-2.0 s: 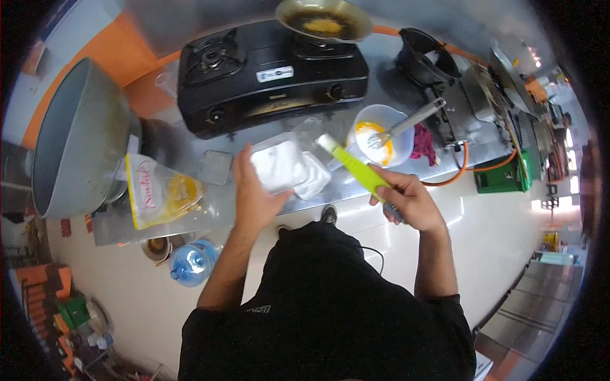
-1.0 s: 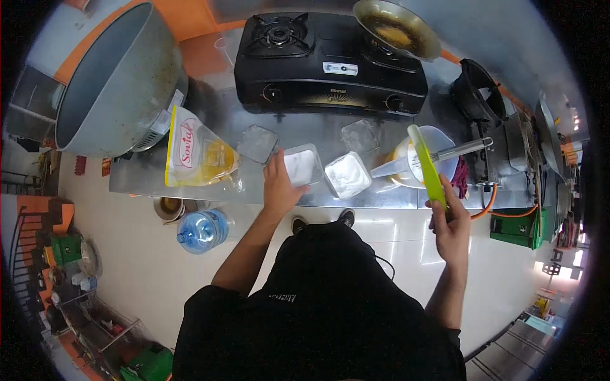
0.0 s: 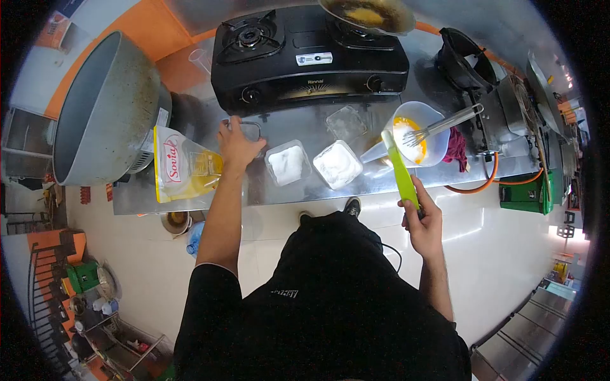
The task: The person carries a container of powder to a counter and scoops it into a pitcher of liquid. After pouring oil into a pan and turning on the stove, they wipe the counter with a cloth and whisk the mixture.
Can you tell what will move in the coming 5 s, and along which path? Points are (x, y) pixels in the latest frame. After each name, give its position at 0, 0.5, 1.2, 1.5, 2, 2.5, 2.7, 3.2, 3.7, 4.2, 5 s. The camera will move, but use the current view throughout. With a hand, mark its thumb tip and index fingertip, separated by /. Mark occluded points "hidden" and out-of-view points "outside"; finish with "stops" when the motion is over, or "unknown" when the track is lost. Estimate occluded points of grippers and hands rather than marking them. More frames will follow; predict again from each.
green measuring spoon: (402, 175) (368, 183) (355, 185) (383, 191) (438, 160) (437, 154) (435, 157) (433, 153) (440, 151) (439, 159) (455, 174)
clear square container of white powder: (287, 164) (287, 164) (287, 164) (287, 164) (291, 155) (290, 146) (291, 147) (291, 143) (289, 141) (289, 146) (269, 148)
clear square lid: (246, 133) (257, 139) (289, 168) (291, 164) (291, 154) (290, 144) (291, 145) (292, 141) (290, 138) (290, 143) (268, 146)
left hand: (260, 139)/(240, 119) (262, 158)/(260, 150) (304, 193)/(295, 165) (309, 185)/(298, 148) (311, 170)/(293, 135) (311, 158)/(292, 130) (308, 155)/(287, 130) (310, 146)/(291, 124) (311, 144)/(293, 123) (309, 146)/(292, 129) (359, 134)/(350, 101)
right hand: (407, 202)/(413, 178) (388, 209)/(383, 184) (367, 201)/(362, 183) (399, 209)/(393, 187) (459, 198)/(451, 177) (455, 196)/(448, 173) (454, 196)/(448, 174) (450, 192)/(446, 170) (453, 191)/(450, 168) (451, 194)/(452, 171) (453, 210)/(462, 188)

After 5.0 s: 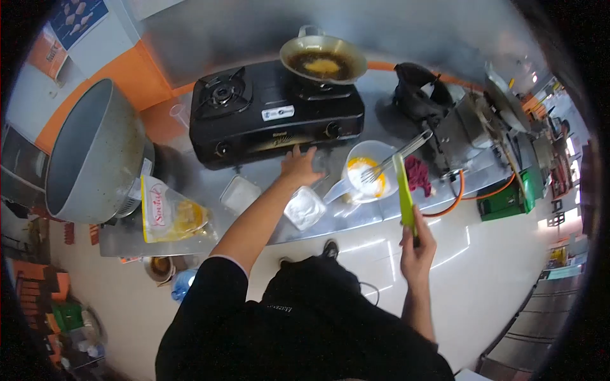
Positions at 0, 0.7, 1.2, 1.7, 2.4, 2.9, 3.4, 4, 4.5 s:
green measuring spoon: (405, 198) (419, 207) (389, 205) (388, 206) (383, 203) (332, 200) (224, 176) (229, 192) (219, 202)
clear square container full of white powder: (304, 208) (304, 208) (304, 208) (304, 208) (301, 208) (241, 182) (233, 190) (236, 189) (229, 197)
clear square lid: (311, 166) (311, 157) (303, 206) (310, 207) (300, 206) (240, 180) (230, 189) (234, 187) (226, 196)
left hand: (320, 178)/(311, 149) (318, 173)/(314, 145) (309, 227)/(296, 213) (310, 228)/(311, 195) (304, 227)/(301, 195) (252, 203)/(238, 169) (249, 202)/(221, 170) (222, 192)/(221, 196) (217, 194)/(221, 195)
right hand: (408, 230)/(414, 209) (415, 237)/(422, 218) (392, 234)/(398, 213) (391, 235)/(397, 214) (388, 232)/(396, 212) (344, 231)/(348, 206) (253, 195)/(249, 166) (237, 165)/(238, 168) (236, 195)/(244, 181)

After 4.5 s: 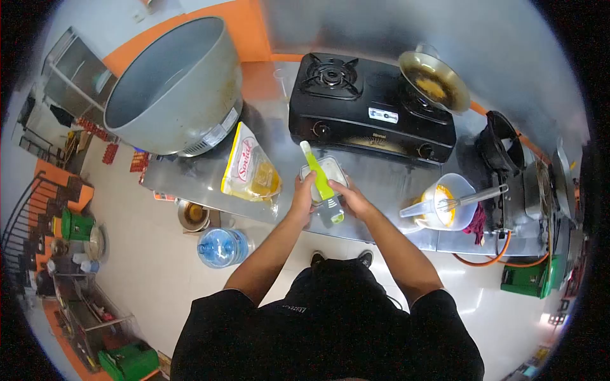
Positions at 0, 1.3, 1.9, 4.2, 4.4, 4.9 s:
green measuring spoon: (320, 180) (258, 136) (239, 145) hidden hidden hidden
clear square container of white powder: (324, 185) (262, 138) (234, 156) hidden hidden hidden
clear square container full of white powder: (324, 178) (261, 132) (234, 147) hidden hidden hidden
clear square lid: (324, 176) (260, 130) (234, 144) hidden hidden hidden
left hand: (311, 170)/(307, 172) (261, 145)/(271, 153) (281, 251)/(291, 248) (99, 312)/(101, 312) (96, 310)/(98, 310) (57, 276)/(58, 276)
right hand: (330, 179)/(335, 167) (273, 139)/(276, 132) (316, 200)/(316, 205) (77, 244)/(79, 243) (65, 251)/(66, 249) (58, 244)/(59, 242)

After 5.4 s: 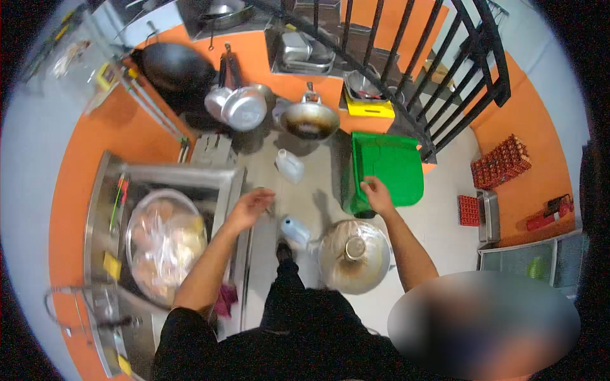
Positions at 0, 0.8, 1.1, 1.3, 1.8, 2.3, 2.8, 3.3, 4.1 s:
small stained metal wok: (309, 120) (314, 125) (323, 151) (337, 181) (365, 144) (313, 120) (300, 115) (298, 105) hidden
pink frying pan: hidden hidden (308, 119) (310, 120) (292, 143) (296, 185) (301, 191) (300, 194) outside
left hand: (269, 200)/(273, 197) (289, 106)/(288, 102) (312, 102)/(305, 96) (311, 106)/(304, 101) (297, 145)/(287, 141) (304, 198)/(302, 189) (308, 218)/(308, 205) (305, 219)/(303, 208) outside
right hand: (362, 186)/(365, 181) (319, 107)/(319, 107) (340, 138)/(341, 141) (360, 175)/(361, 179) (390, 132)/(392, 132) (327, 107)/(330, 107) (310, 103)/(311, 104) (327, 115)/(326, 117) outside

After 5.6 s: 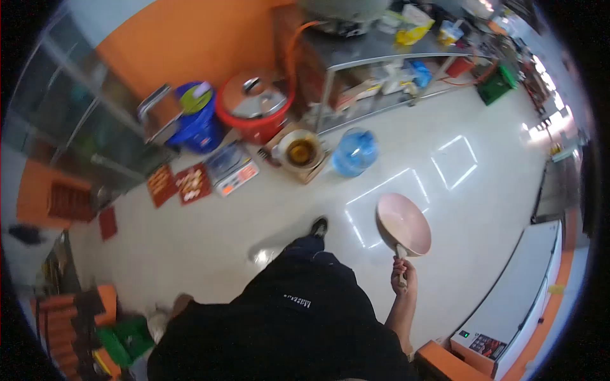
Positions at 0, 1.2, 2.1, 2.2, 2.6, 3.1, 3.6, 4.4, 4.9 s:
pink frying pan: (404, 224) (468, 14) outside stops
small clear measuring cup: hidden hidden hidden hidden outside outside outside (422, 30) (418, 31)
yellow Sovia cooking oil pouch: hidden (411, 24) (411, 24) (411, 24) (411, 24) (411, 24) (411, 24) (424, 25) (437, 21)
left hand: (195, 296)/(193, 294) (392, 135)/(389, 138) (435, 126)/(433, 129) (435, 121)/(433, 124) (419, 59)/(417, 59) (417, 47)/(415, 46) (425, 39)/(415, 30) (423, 18)/(423, 22) (434, 16)/(433, 17)
right hand: (401, 259)/(398, 258) (490, 39)/(484, 37) outside outside outside outside outside (429, 28)/(424, 22) (441, 22)/(437, 16)

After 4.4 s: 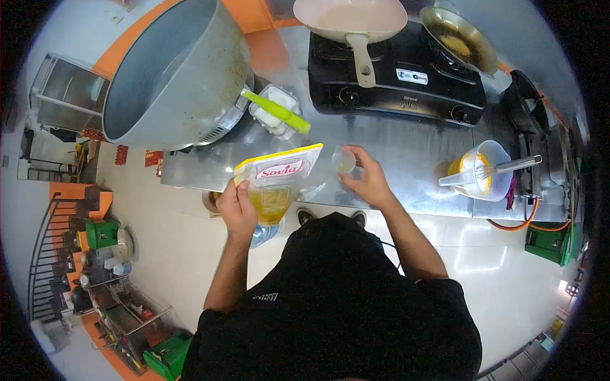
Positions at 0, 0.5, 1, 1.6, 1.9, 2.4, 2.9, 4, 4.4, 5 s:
yellow Sovia cooking oil pouch: (274, 183) (314, 192) (391, 189) (379, 188) (377, 189) (377, 191) (376, 191) (374, 188) (360, 189) (375, 188)
left hand: (241, 181)/(246, 186) (264, 191)/(269, 188) (371, 206)/(377, 189) (380, 225)/(390, 206) (382, 225)/(392, 207) (384, 228)/(396, 213) (383, 231)/(395, 215) (378, 232)/(392, 214) unknown
right hand: (343, 174)/(346, 149) (348, 192)/(359, 162) (395, 217)/(402, 211) (379, 176)/(390, 188) (374, 169)/(387, 181) (368, 161)/(379, 172) (368, 160)/(379, 171) (369, 159)/(373, 166) stops

